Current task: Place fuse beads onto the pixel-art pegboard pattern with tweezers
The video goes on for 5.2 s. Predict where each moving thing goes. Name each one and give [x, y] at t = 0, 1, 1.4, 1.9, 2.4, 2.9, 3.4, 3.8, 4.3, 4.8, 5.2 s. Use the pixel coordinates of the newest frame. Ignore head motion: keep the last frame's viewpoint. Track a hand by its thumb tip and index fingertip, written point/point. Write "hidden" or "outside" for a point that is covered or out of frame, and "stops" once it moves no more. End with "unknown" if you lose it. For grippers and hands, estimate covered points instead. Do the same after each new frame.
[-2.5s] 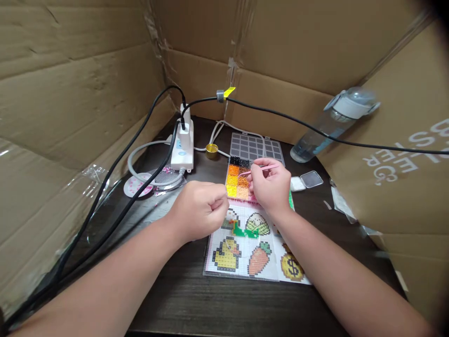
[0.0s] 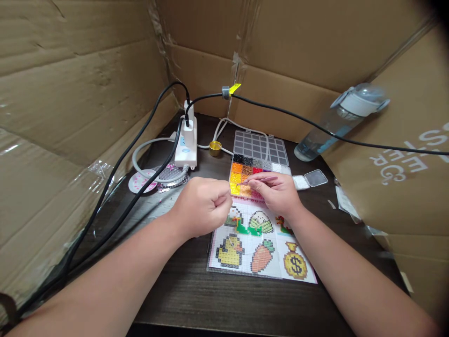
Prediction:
pink tweezers: [257, 181] [257, 180] [264, 174] [270, 173] [267, 222] [266, 221] [263, 222] [263, 222] [266, 220] [274, 166] [269, 167]
right hand: [249, 181]/[246, 181] [248, 180]/[246, 181] [253, 173]/[249, 175] [261, 172]/[258, 170] [256, 222]/[251, 222] [254, 223]/[248, 224] [254, 223]/[248, 224] [253, 223]/[247, 225] [254, 221]/[249, 224] [270, 161]/[261, 165] [263, 164]/[256, 167]

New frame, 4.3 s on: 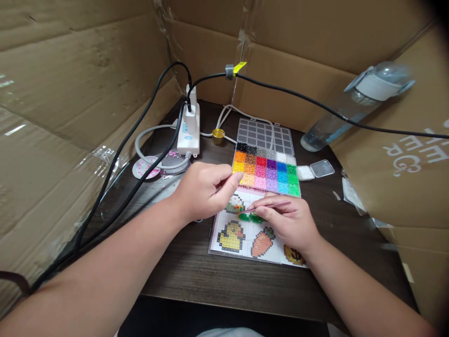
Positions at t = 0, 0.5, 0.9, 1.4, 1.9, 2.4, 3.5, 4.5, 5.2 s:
pink tweezers: [267, 207] [278, 152] [273, 153] [272, 205] [265, 198] [264, 197] [265, 201] [263, 201] [263, 153]
left hand: [240, 177]/[217, 193] [225, 159]/[223, 175] [224, 162]/[228, 163] [231, 167]/[235, 168] [234, 170]/[237, 172] [234, 172]/[237, 174] [236, 174]/[239, 176] [237, 173]/[239, 177] [230, 170]/[234, 174]
right hand: [255, 207]/[250, 210] [273, 147]/[264, 152] [267, 150]/[259, 154] [261, 207]/[257, 209] [256, 199]/[251, 198] [254, 197]/[250, 197] [257, 196]/[252, 190] [257, 196]/[250, 193] [258, 147]/[255, 145]

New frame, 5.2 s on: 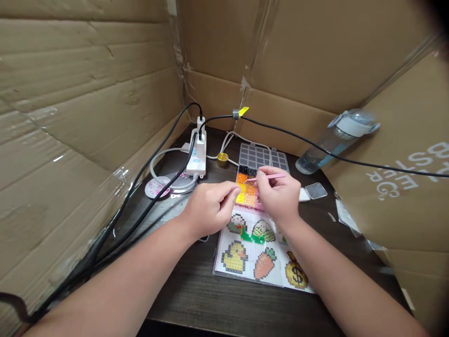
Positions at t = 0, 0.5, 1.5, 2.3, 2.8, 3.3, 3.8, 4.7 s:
pink tweezers: [265, 178] [263, 179] [266, 213] [263, 215] [262, 216] [261, 220] [272, 181] [268, 192]
right hand: [261, 173]/[258, 171] [258, 175]/[256, 176] [259, 209]/[254, 208] [257, 211]/[252, 210] [257, 213]/[251, 213] [257, 215]/[248, 213] [266, 178]/[263, 176] [260, 190]/[258, 188]

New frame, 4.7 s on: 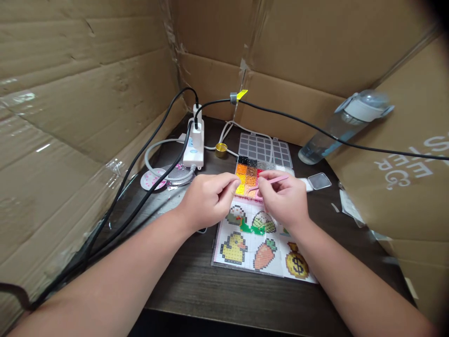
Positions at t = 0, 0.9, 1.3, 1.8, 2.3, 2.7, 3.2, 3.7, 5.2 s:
pink tweezers: [267, 183] [255, 201] [254, 200] [261, 167] [258, 194] [253, 200] [253, 200] [252, 202] [266, 167]
right hand: [259, 180]/[257, 178] [249, 201]/[243, 203] [249, 200]/[244, 200] [258, 161]/[254, 163] [251, 193]/[250, 193] [247, 200]/[240, 200] [246, 200]/[241, 200] [245, 201]/[239, 202] [260, 164]/[259, 166]

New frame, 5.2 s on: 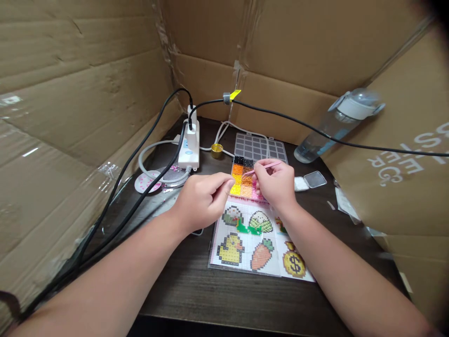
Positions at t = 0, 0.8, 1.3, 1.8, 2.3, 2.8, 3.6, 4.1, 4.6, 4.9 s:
pink tweezers: [262, 168] [267, 210] [266, 210] [266, 217] [271, 220] [261, 222] [259, 223] [258, 224] [259, 227] [267, 221]
right hand: [256, 165]/[254, 167] [257, 209]/[253, 206] [257, 211]/[254, 211] [258, 220]/[254, 222] [259, 216]/[259, 215] [254, 218]/[253, 214] [251, 219]/[249, 214] [251, 221]/[248, 217] [252, 222]/[248, 218] [258, 216]/[256, 211]

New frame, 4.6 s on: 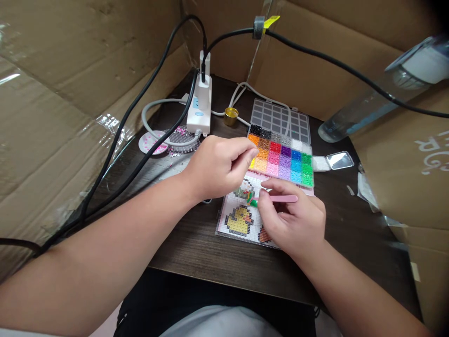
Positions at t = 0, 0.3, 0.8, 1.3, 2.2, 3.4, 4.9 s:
pink tweezers: [274, 198] [286, 193] [285, 128] [288, 132] [281, 182] stops
left hand: [255, 153]/[253, 163] [254, 154]/[253, 161] [248, 150]/[251, 156] stops
right hand: [267, 193]/[263, 188] [275, 187]/[274, 181] [278, 124]/[279, 118] [282, 128]/[284, 126] [271, 184]/[265, 183] [270, 183]/[263, 182] [274, 178]/[267, 179]

